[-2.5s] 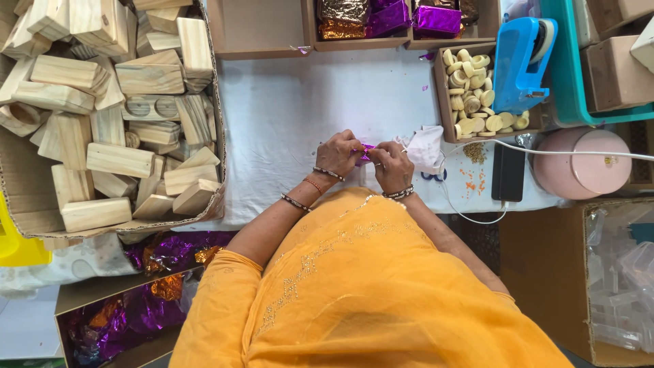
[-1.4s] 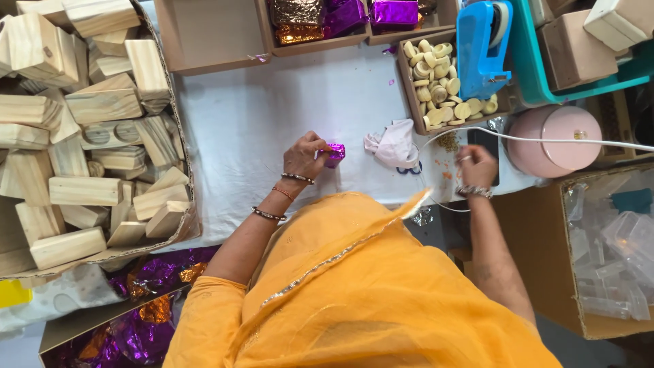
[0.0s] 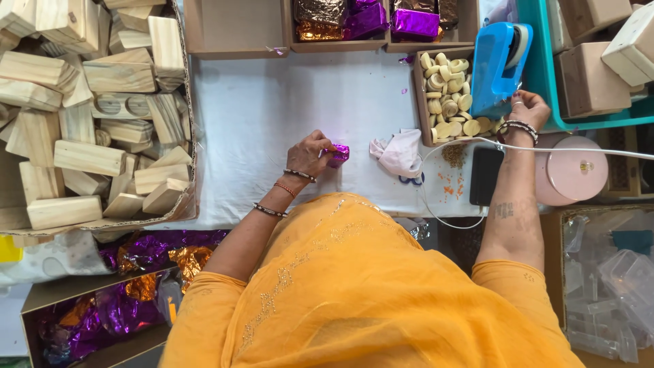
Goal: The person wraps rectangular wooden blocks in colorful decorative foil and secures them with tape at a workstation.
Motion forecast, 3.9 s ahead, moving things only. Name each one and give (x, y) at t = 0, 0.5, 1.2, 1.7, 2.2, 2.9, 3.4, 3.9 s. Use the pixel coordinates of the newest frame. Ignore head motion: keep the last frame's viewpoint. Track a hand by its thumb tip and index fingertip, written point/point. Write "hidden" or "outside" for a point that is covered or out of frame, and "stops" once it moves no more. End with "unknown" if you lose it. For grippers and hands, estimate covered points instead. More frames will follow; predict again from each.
right hand: (517, 90)/(515, 92) (521, 90)/(521, 91) (518, 96)/(523, 96) (510, 104)/(513, 105) (508, 122)/(512, 123) (403, 176)/(403, 172) (347, 161)/(347, 160) (341, 162)/(343, 162)

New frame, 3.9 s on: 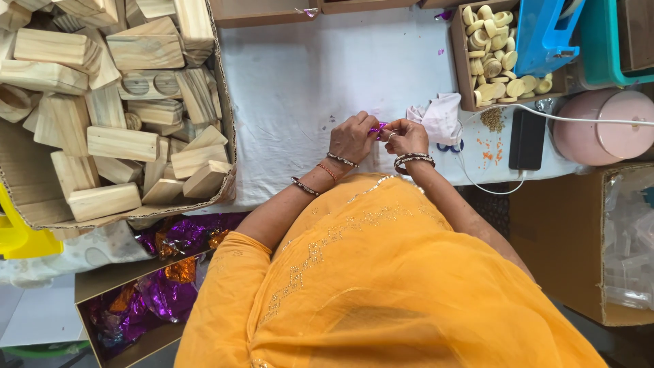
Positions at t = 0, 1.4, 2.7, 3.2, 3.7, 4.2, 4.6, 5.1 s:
purple foil-wrapped block: (379, 130) (384, 121) (399, 117) (415, 109) (412, 109) (380, 83) (372, 79) (371, 78)
left hand: (377, 131)/(374, 129) (378, 132)/(382, 115) (400, 128)/(395, 101) (421, 122)/(422, 98) (410, 111)/(401, 94) (352, 80)/(345, 76) (342, 75)/(340, 75) (331, 60)/(343, 58)
right hand: (383, 130)/(385, 130) (406, 145)/(409, 146) (400, 140)/(403, 117) (423, 137)/(429, 113) (431, 129)/(425, 116) (419, 108)/(408, 111) (412, 102)/(401, 106) (392, 101)/(405, 75)

